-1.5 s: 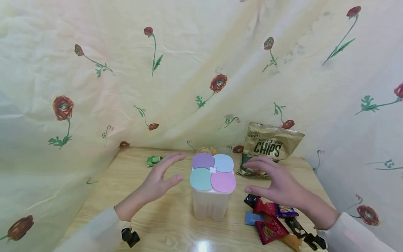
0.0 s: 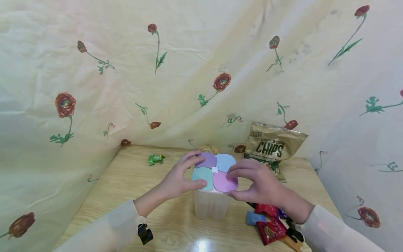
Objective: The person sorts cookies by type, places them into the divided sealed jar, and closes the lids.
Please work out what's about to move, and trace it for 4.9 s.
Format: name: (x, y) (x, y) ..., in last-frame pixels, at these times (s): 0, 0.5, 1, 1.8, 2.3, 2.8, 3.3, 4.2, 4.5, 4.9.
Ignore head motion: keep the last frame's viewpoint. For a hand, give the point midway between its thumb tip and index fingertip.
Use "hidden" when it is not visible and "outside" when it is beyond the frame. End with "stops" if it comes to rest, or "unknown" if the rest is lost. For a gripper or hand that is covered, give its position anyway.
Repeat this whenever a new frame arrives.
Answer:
pink flip lid of the jar: (225, 181) (226, 178) (226, 174) (221, 166) stops
right hand: (234, 187) (235, 183) (241, 173) (235, 159) (235, 159) (237, 159) (258, 167) (264, 194) stops

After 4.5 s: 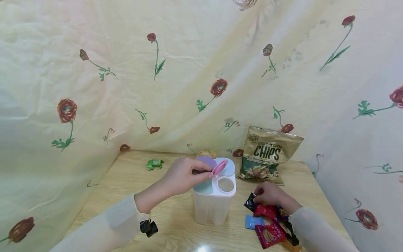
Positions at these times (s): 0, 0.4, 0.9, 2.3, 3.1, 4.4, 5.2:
small black cookie packet: (252, 202) (252, 202) (256, 192) (229, 177) (225, 188) hidden hidden
right hand: (261, 198) (263, 198) (267, 188) (242, 172) (231, 183) (248, 179) (254, 207)

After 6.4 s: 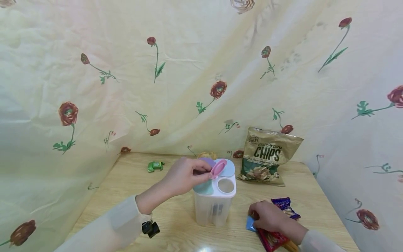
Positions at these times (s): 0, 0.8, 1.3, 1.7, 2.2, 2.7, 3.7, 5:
light blue cookie packet: (252, 224) (251, 204) (252, 174) (241, 169) (230, 178) (225, 183) hidden hidden
right hand: (258, 222) (258, 203) (261, 170) (251, 167) (239, 177) (232, 184) (235, 183) (296, 228)

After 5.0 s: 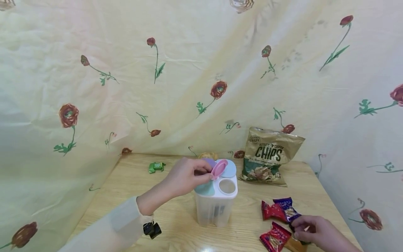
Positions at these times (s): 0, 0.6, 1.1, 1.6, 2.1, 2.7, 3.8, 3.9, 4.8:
orange cookie packet: (295, 245) (295, 245) (292, 241) (293, 239) (295, 237) (293, 212) (236, 176) (232, 176) (225, 187)
right hand: (298, 229) (296, 240) (297, 240) (300, 239) (302, 239) (296, 211) (245, 174) (242, 175) (233, 187)

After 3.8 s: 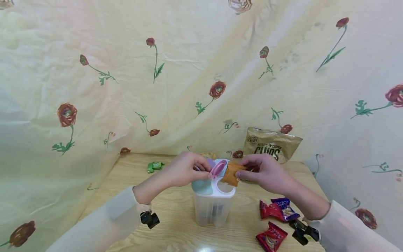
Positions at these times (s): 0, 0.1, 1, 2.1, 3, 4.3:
orange cookie packet: (234, 174) (231, 173) (224, 185) hidden hidden hidden
right hand: (243, 173) (241, 174) (231, 186) (228, 188) (282, 180) (307, 221)

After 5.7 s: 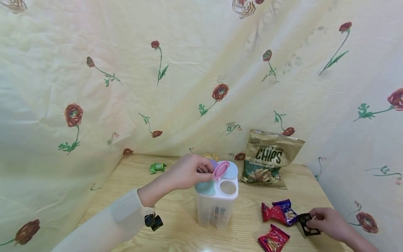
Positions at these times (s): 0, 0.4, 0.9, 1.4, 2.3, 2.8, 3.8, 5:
pink flip lid of the jar: (220, 170) (221, 170) (220, 170) (221, 170) (221, 169) (221, 170) (221, 171) (225, 177)
black cookie packet with gold print: (309, 225) (296, 198) (267, 178) (240, 174) (228, 187) (227, 188) hidden hidden
right hand: (312, 219) (302, 198) (276, 172) (254, 173) (237, 185) (235, 186) (238, 165) (240, 171)

